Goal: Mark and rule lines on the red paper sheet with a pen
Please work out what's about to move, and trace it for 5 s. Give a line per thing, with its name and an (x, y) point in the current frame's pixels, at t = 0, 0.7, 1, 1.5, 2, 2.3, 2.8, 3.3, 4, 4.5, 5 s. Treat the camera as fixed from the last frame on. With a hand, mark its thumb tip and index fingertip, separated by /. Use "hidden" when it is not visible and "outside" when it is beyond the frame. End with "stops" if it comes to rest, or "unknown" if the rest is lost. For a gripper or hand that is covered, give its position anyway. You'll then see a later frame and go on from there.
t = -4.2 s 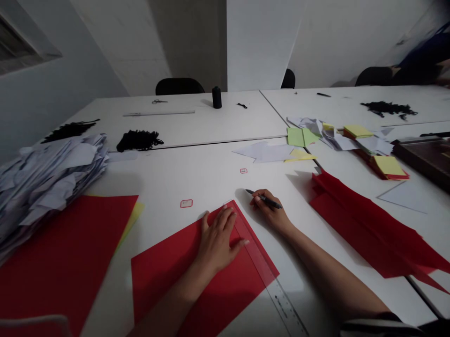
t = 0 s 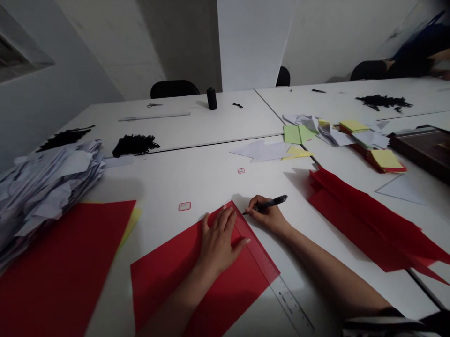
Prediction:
red paper sheet: (201, 272) (201, 272) (201, 273) (201, 273) (201, 273) (202, 273) (201, 273) (201, 273) (200, 279) (189, 272) (184, 270)
clear plastic ruler: (263, 265) (263, 265) (263, 265) (263, 265) (263, 265) (263, 265) (263, 264) (263, 264) (264, 267) (264, 279) (271, 304)
black pen: (266, 205) (266, 206) (266, 206) (266, 206) (265, 206) (265, 207) (265, 207) (265, 207) (272, 203) (285, 307) outside
left hand: (247, 238)/(237, 214) (246, 238)/(237, 214) (246, 237)/(237, 214) (246, 237)/(237, 214) (247, 237)/(236, 213) (246, 237)/(237, 214) (246, 237)/(237, 214) (247, 237)/(237, 213) (245, 237)/(237, 214) (233, 227)/(228, 207) (239, 237)/(239, 220)
right hand: (247, 210)/(251, 211) (247, 210)/(258, 216) (246, 211)/(258, 216) (246, 211)/(258, 216) (247, 212)/(258, 216) (247, 212)/(257, 217) (247, 212)/(257, 217) (247, 212)/(257, 217) (255, 197)/(249, 196) (267, 290)/(252, 283) (279, 326)/(262, 315)

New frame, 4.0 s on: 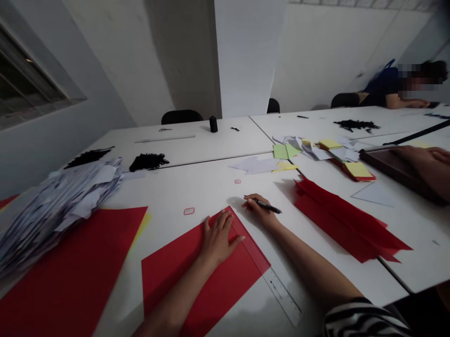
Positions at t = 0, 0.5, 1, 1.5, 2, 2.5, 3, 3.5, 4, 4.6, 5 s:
red paper sheet: (202, 272) (192, 266) (189, 261) stops
clear plastic ruler: (258, 262) (257, 271) (262, 290) (266, 291) (265, 288) stops
black pen: (263, 205) (274, 291) (288, 324) (296, 329) (294, 324) stops
left hand: (241, 236)/(235, 217) (232, 228)/(227, 211) (236, 234)/(236, 220) (249, 253)/(246, 236) stops
right hand: (248, 200)/(244, 200) (259, 277)/(246, 272) (269, 306)/(255, 299) (275, 310)/(262, 303) (272, 309)/(260, 300) stops

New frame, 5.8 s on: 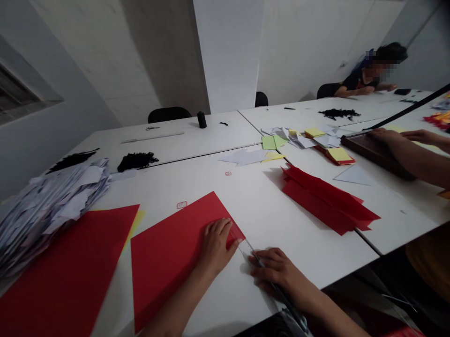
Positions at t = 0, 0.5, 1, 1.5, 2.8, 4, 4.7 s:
red paper sheet: (184, 250) (184, 250) (184, 250) (183, 258) (184, 256) (183, 254) (176, 281)
clear plastic ruler: (255, 266) (255, 266) (255, 267) (254, 264) (254, 263) (246, 256) (257, 233)
black pen: (280, 292) (280, 292) (283, 287) (246, 201) (245, 205) (270, 286) (269, 246)
left hand: (238, 238)/(235, 224) (237, 238)/(234, 224) (237, 238)/(234, 224) (238, 240)/(234, 225) (238, 240)/(235, 225) (217, 229)/(213, 216) (209, 267)/(211, 258)
right hand: (261, 283)/(250, 276) (261, 284)/(251, 276) (264, 278)/(254, 272) (230, 207)/(234, 208) (231, 211)/(238, 214) (266, 277)/(250, 266) (261, 237)/(249, 234)

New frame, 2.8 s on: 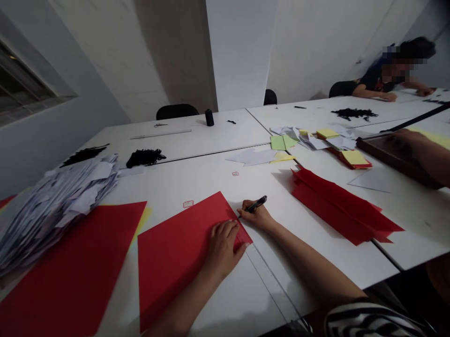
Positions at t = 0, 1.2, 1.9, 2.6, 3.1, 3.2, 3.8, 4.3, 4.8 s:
red paper sheet: (190, 256) (189, 254) (182, 281) stops
clear plastic ruler: (262, 268) (254, 259) (265, 236) (267, 236) stops
black pen: (253, 207) (278, 293) (277, 250) (274, 248) stops
left hand: (245, 242)/(242, 227) (223, 230)/(220, 217) (216, 269)/(217, 259) (235, 251)/(234, 234) stops
right hand: (239, 212)/(246, 215) (273, 283)/(257, 270) (269, 241)/(256, 237) (265, 240)/(255, 236) stops

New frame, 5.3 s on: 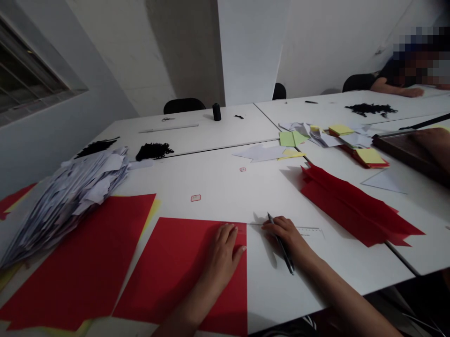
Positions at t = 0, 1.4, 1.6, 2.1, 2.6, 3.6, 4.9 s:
red paper sheet: (188, 270) (188, 270) (188, 270) (191, 273) (191, 273) (191, 275) (220, 275)
clear plastic ruler: (276, 232) (276, 232) (275, 234) (274, 236) (276, 235) (276, 237) (273, 241)
black pen: (281, 243) (281, 243) (283, 230) (233, 205) (234, 206) (239, 198) (289, 262)
left hand: (240, 245)/(240, 229) (240, 245)/(240, 230) (241, 247)/(241, 230) (242, 249)/(241, 231) (243, 249)/(242, 231) (241, 249)/(242, 231) (230, 243)/(229, 227)
right hand: (270, 234)/(262, 229) (272, 234)/(263, 230) (265, 222)/(257, 217) (217, 215)/(225, 215) (220, 216)/(230, 218) (222, 204)/(232, 208) (279, 247)/(263, 239)

